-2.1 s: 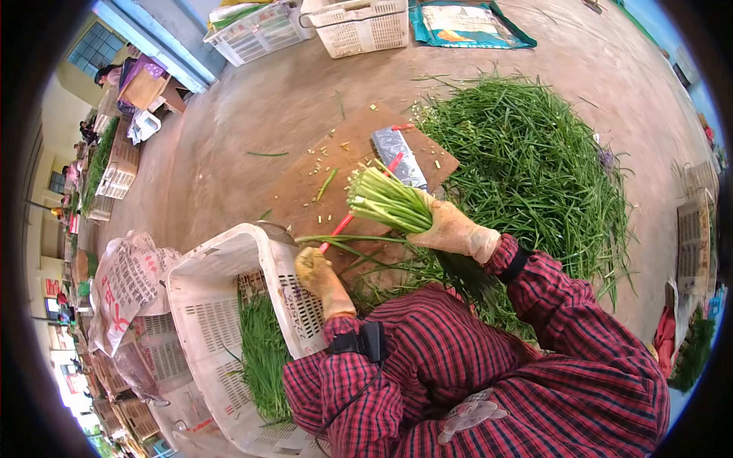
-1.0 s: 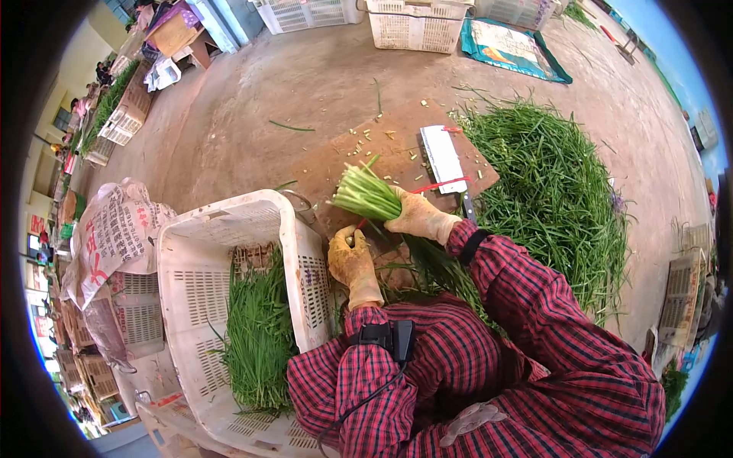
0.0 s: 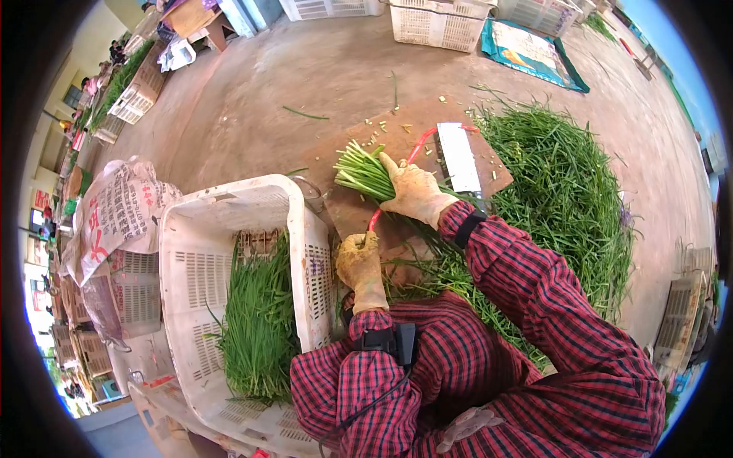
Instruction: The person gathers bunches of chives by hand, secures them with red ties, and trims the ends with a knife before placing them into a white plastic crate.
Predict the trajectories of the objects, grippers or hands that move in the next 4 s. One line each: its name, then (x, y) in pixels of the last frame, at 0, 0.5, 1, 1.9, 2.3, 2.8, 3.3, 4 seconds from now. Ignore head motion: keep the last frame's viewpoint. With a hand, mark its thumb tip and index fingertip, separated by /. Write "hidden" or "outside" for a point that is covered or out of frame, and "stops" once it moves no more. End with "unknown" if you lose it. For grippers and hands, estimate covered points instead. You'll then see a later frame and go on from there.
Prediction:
trimmed bunch of chives: (407, 200) (414, 199) (413, 206) (415, 187) stops
loose bunch of long chives: (281, 281) (281, 281) (281, 281) (297, 272) (302, 262) (305, 263) (294, 272) (259, 304)
left hand: (372, 233)/(366, 240) (371, 234)/(363, 235) (180, 333)/(173, 311) (312, 277)/(274, 272) (319, 273)/(289, 263) (312, 277)/(299, 269) (313, 300)/(312, 287) (272, 333)/(278, 324)
right hand: (386, 207)/(387, 156) (387, 216)/(388, 154) (385, 224)/(387, 176) (395, 281)/(372, 260) (380, 270)/(365, 255) (380, 269)/(368, 255) (368, 271)/(354, 259) (256, 306)/(240, 275)

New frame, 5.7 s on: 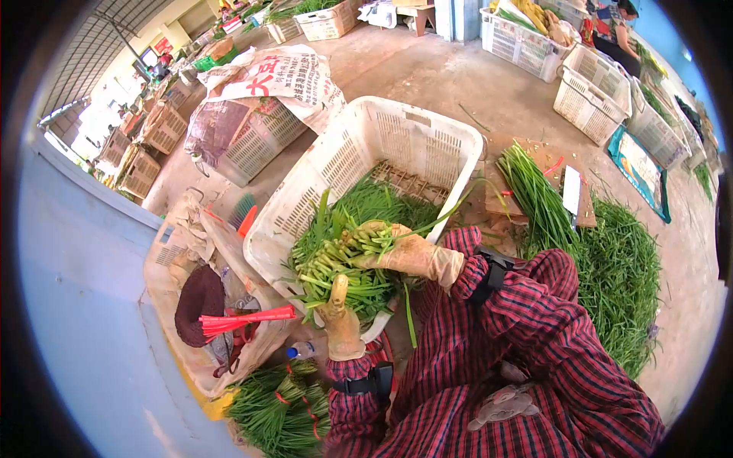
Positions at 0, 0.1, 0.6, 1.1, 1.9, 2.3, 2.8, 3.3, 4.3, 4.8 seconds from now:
loose bunch of long chives: (349, 258) (352, 262) (352, 262) (367, 239) (425, 203) (529, 184) (594, 202) (623, 193) (661, 274) (627, 264)
left hand: (346, 284)/(323, 264) (342, 282)/(318, 265) (351, 283)/(335, 269) (349, 273)/(344, 251) (262, 262)/(247, 251) (441, 295)/(434, 293) (474, 276)/(473, 270) (368, 309)/(373, 293) (625, 290)/(623, 274) (602, 212)/(599, 208)
right hand: (365, 264)/(349, 236) (369, 269)/(348, 242) (365, 260)/(349, 247) (360, 247)/(356, 232) (498, 147)/(495, 149) (585, 129)/(582, 124) (634, 172)/(627, 165) (672, 183)/(664, 175) (694, 270)/(692, 259) (636, 301)/(633, 284)

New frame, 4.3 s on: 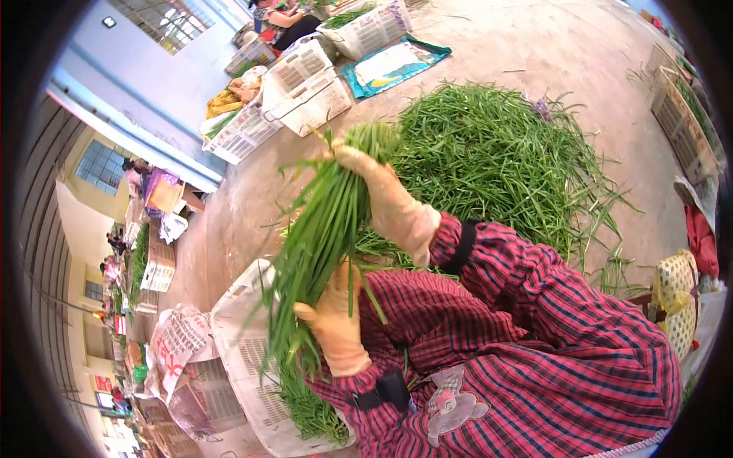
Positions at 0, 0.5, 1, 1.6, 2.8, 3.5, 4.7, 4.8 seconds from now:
loose bunch of long chives: (323, 229) (338, 236) (341, 262) (330, 269) (333, 262) (318, 291) (314, 306) (321, 307)
left hand: (304, 303)/(332, 258) (270, 265)/(271, 260) (251, 282)/(266, 283) (252, 296)/(261, 298) (257, 279)/(269, 272) (243, 293)/(258, 292) (241, 301)/(251, 304) (245, 299)/(254, 303)
right hand: (342, 152)/(330, 154) (375, 241)/(361, 235) (433, 263)/(414, 254) (499, 231)/(488, 232) (399, 260)/(379, 247) (402, 239)/(392, 239) (405, 241)/(404, 241) (390, 235)/(380, 231)

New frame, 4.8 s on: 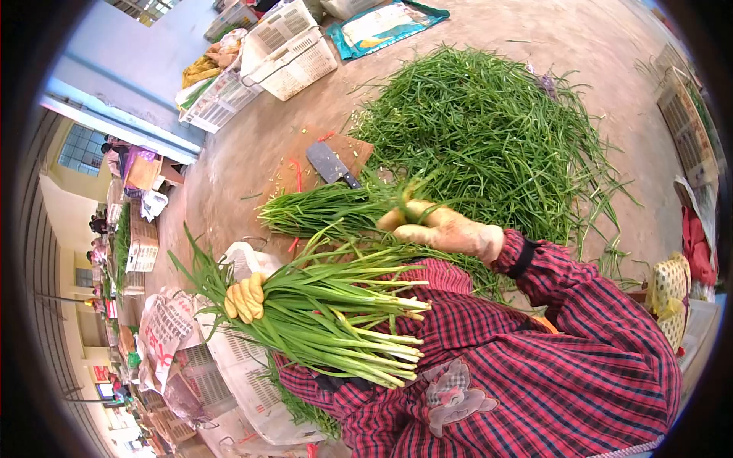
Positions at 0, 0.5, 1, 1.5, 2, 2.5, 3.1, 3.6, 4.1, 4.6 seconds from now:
loose bunch of long chives: (315, 311) (334, 303) (325, 276) (318, 242) (315, 243) (300, 249) (313, 263) (320, 261) (316, 267) (314, 281)
left hand: (227, 309)/(238, 313) (252, 296)/(259, 299) (242, 278)/(252, 276) (254, 258)/(260, 237) (258, 266)/(244, 245) (250, 291)/(248, 277) (276, 301)/(252, 295) (284, 298)/(254, 298) (289, 290)/(256, 289) (293, 290)/(253, 292)
right hand: (398, 234)/(384, 226) (417, 260)/(417, 246) (396, 266)/(376, 248) (390, 213)/(378, 205) (413, 183)/(402, 187) (414, 209)/(408, 208) (404, 261)/(392, 251) (395, 219)/(379, 205) (400, 191)/(391, 176) (364, 220)/(360, 207)

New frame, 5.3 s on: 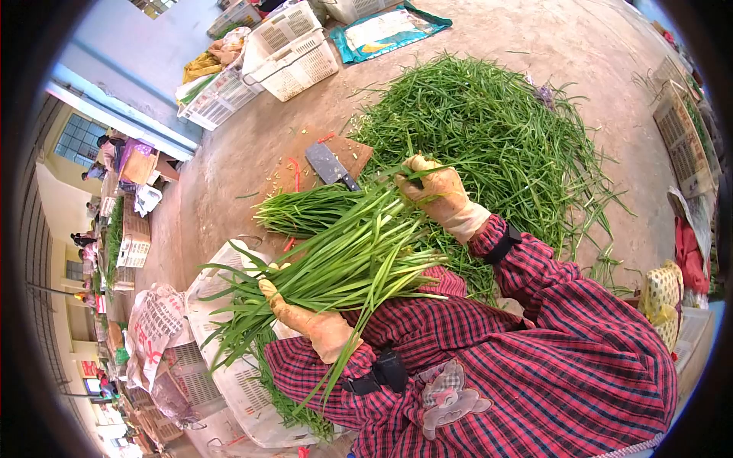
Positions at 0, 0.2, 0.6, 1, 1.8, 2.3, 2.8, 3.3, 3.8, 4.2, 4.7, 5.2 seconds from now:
loose bunch of long chives: (332, 261) (332, 260) (336, 266) (327, 274) (330, 278) (325, 297) (319, 283) (314, 280) (305, 278) (310, 274) (299, 275) (293, 279)
left hand: (260, 285)/(273, 261) (267, 283)/(280, 268) (277, 292)/(277, 273) (290, 304)/(253, 305) (302, 292)/(257, 292) (259, 314)/(256, 289) (252, 317)/(257, 293) (241, 320)/(238, 293) (237, 322)/(228, 302) (232, 305)/(239, 286) (226, 308)/(238, 289) (221, 313)/(231, 291)
right hand: (399, 179)/(407, 171) (404, 178)/(411, 168) (416, 171)/(420, 165) (477, 216)/(475, 200) (421, 200)/(409, 198) (380, 269)/(372, 260) (430, 228)/(413, 220) (412, 220)/(395, 217) (396, 240)/(383, 244) (376, 261)/(367, 257) (417, 214)/(413, 219) (366, 248)/(359, 237)

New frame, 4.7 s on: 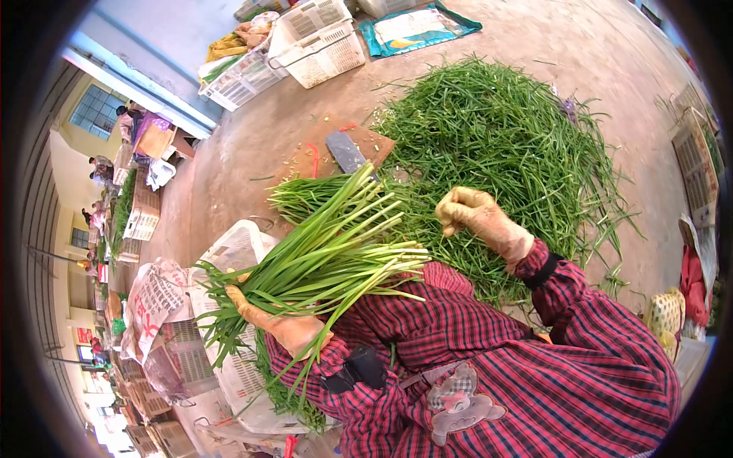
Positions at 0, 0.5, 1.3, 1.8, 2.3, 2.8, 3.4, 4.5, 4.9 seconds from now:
loose bunch of long chives: (312, 259) (307, 262) (278, 243) (250, 246) (243, 255) (235, 241) (283, 247) (274, 259) (263, 262)
left hand: (232, 286)/(246, 268) (227, 290)/(239, 269) (225, 271)/(187, 273) (197, 287)/(172, 283) (151, 284)/(163, 265) (165, 285)/(161, 265) (201, 268)/(215, 252) (206, 291)/(206, 272) (207, 306)/(202, 290)
right hand: (440, 209)/(435, 213) (387, 237)/(381, 225) (366, 218)/(347, 208) (409, 226)/(396, 207) (399, 245)/(410, 233) (395, 248)/(376, 224) (405, 301)/(380, 293) (401, 315)/(389, 323) (479, 238)/(474, 223)

